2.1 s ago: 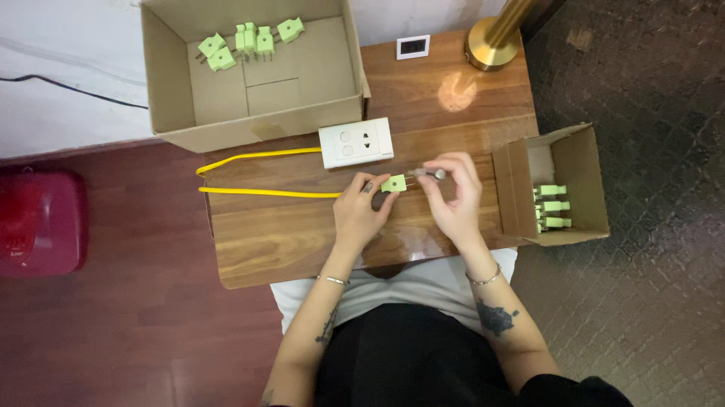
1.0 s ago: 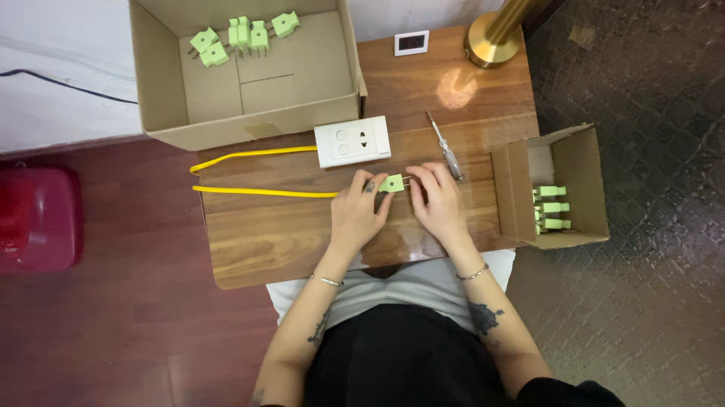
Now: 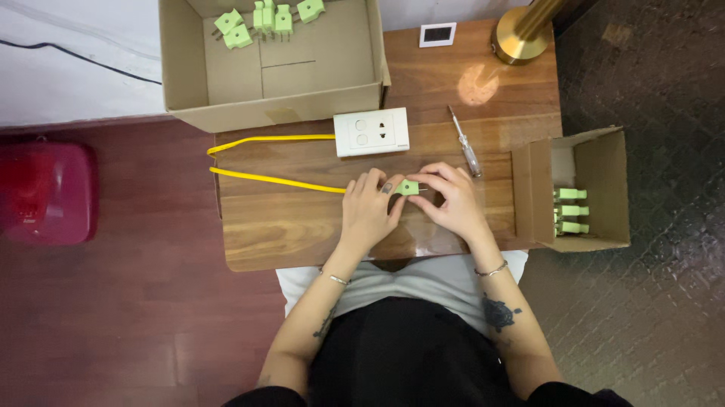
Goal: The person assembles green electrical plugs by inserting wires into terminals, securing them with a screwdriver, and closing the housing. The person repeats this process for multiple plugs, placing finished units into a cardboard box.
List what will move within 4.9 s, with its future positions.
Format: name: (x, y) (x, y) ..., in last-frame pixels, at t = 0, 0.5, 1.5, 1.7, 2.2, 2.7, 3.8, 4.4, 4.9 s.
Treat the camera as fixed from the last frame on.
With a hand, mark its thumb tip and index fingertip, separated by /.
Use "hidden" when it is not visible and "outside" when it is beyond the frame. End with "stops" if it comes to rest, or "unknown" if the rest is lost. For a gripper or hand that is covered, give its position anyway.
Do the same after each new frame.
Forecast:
green plug cover half: (408, 187) (405, 188) (420, 165) (419, 167) (416, 169) (416, 167) (424, 161) stops
left hand: (405, 199)/(402, 179) (385, 194)/(386, 190) stops
right hand: (408, 197)/(410, 179) (408, 198)/(408, 180) (423, 174)/(422, 156) (428, 173)/(422, 158) (427, 174)/(418, 168) (427, 173)/(419, 166) (425, 189)/(425, 184) (425, 188)/(423, 186) (431, 177)/(432, 176)

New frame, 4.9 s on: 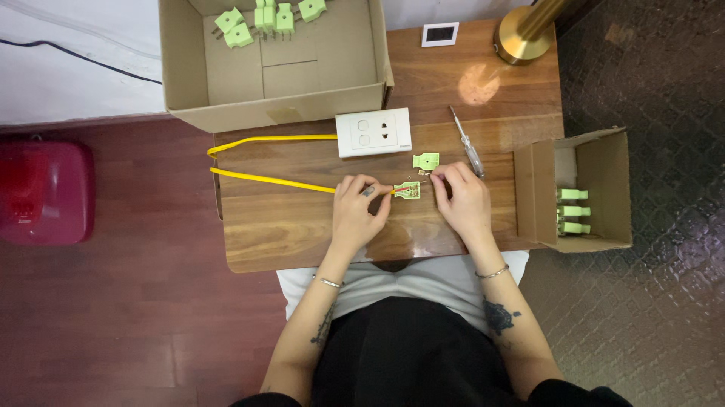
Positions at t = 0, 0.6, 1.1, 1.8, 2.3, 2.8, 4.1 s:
metal plug prong: (424, 193) (423, 193) (423, 192) (430, 176) (428, 176) hidden hidden
left hand: (386, 198)/(390, 193) (386, 198)/(390, 193) (387, 197)/(391, 193) (386, 197)/(390, 193) (386, 197)/(390, 192) (378, 200)/(384, 194) (364, 171)/(367, 168)
right hand: (433, 177)/(434, 177) (425, 195)/(428, 192) (425, 198)/(427, 195) (439, 179)/(438, 180) (437, 180)/(437, 179) (420, 196)/(418, 183) (418, 197)/(418, 184)

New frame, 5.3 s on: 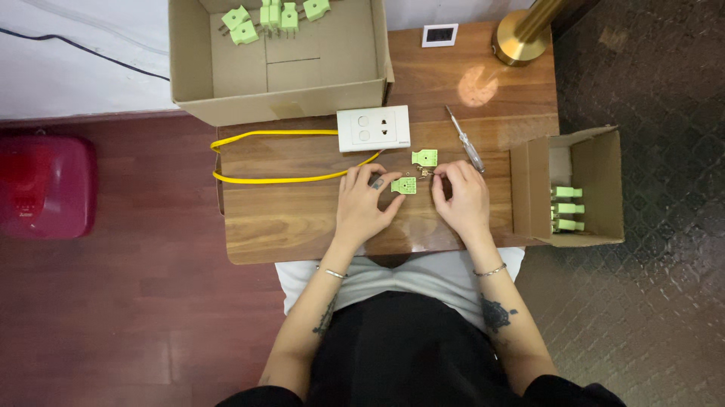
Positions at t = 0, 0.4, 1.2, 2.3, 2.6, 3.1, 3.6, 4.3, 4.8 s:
metal plug prong: (423, 168) (423, 168) (423, 168) (425, 169) (423, 170) (424, 169) (419, 183) stops
metal plug prong: (427, 174) (428, 174) (419, 185) (419, 188) (419, 187) (419, 188) (419, 189) hidden hidden
right hand: (436, 178)/(436, 176) (438, 179)/(436, 175) (427, 187)/(426, 186) (434, 176)/(434, 174) (432, 175)/(433, 173) (432, 175)/(432, 175) (425, 183)/(423, 182) (417, 188)/(416, 185) (420, 185)/(418, 178)

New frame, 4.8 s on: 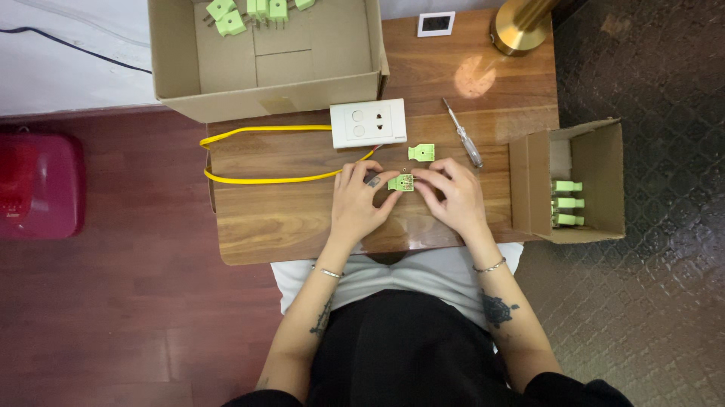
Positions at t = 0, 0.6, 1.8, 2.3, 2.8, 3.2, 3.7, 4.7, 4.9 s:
green plug cover half: (421, 153) (428, 156) (434, 158) (408, 182) (405, 184) stops
left hand: (399, 194)/(397, 177) (399, 195)/(397, 177) (398, 197)/(397, 178) (395, 200)/(396, 173) (396, 200)/(397, 176) (397, 198)/(397, 177) (398, 194)/(397, 185) (403, 197)/(403, 175) (380, 190)/(386, 179)
right hand: (417, 182)/(414, 174) (430, 166)/(431, 156) (432, 168)/(443, 152) (409, 191)/(412, 174) (407, 192)/(407, 175) (408, 193)/(408, 176) stops

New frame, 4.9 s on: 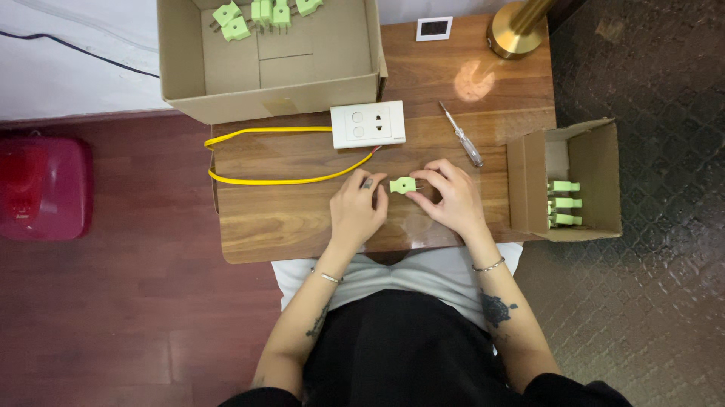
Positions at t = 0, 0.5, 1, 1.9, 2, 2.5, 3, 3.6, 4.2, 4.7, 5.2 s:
green plug base half: (403, 184) (404, 184) (404, 183) (408, 182) (408, 182) (402, 187) (408, 185) (398, 167) stops
green plug cover half: (403, 187) (404, 185) (404, 184) (408, 183) (408, 183) (402, 188) (409, 187) (398, 167) stops
metal plug prong: (420, 188) (421, 187) (420, 187) (419, 186) (419, 186) (417, 194) (411, 174) (404, 153) hidden hidden hidden
metal plug prong: (420, 181) (421, 179) (420, 180) (420, 179) (419, 179) (418, 187) (414, 173) (410, 158) hidden hidden hidden
tiny screw: hidden hidden hidden hidden hidden hidden hidden (418, 174) (413, 176) (404, 175) (403, 176)
left hand: (380, 189)/(385, 179) (379, 183)/(382, 181) (383, 186)/(382, 182) (402, 190)/(401, 183) (400, 191)/(401, 184) (396, 198)/(401, 191) (399, 196)/(401, 187) (396, 179)/(397, 167) stops
right hand: (409, 193)/(412, 177) (410, 191)/(412, 175) (410, 192)/(412, 176) (410, 191)/(412, 174) (410, 191)/(412, 174) (407, 199)/(411, 179) (413, 191)/(412, 176) (421, 175)/(420, 172) (416, 176)/(416, 176) (406, 174)/(409, 175) (403, 173)/(407, 173)

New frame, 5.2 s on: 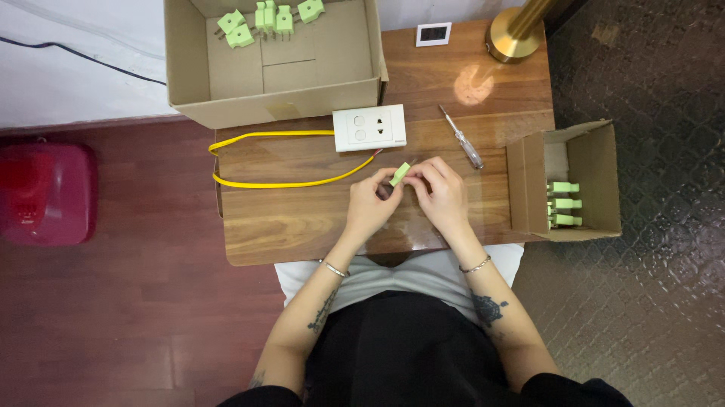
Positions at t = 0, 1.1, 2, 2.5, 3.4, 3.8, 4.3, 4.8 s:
clear-handled tester screwdriver: (461, 137) (457, 148) (429, 192) stops
right hand: (404, 176)/(408, 176) (460, 162)/(471, 159) (437, 204)/(436, 197) (437, 204)/(438, 195) (437, 203)/(438, 199) (435, 202)/(435, 197) (435, 195)/(438, 183) (435, 195)/(442, 171)

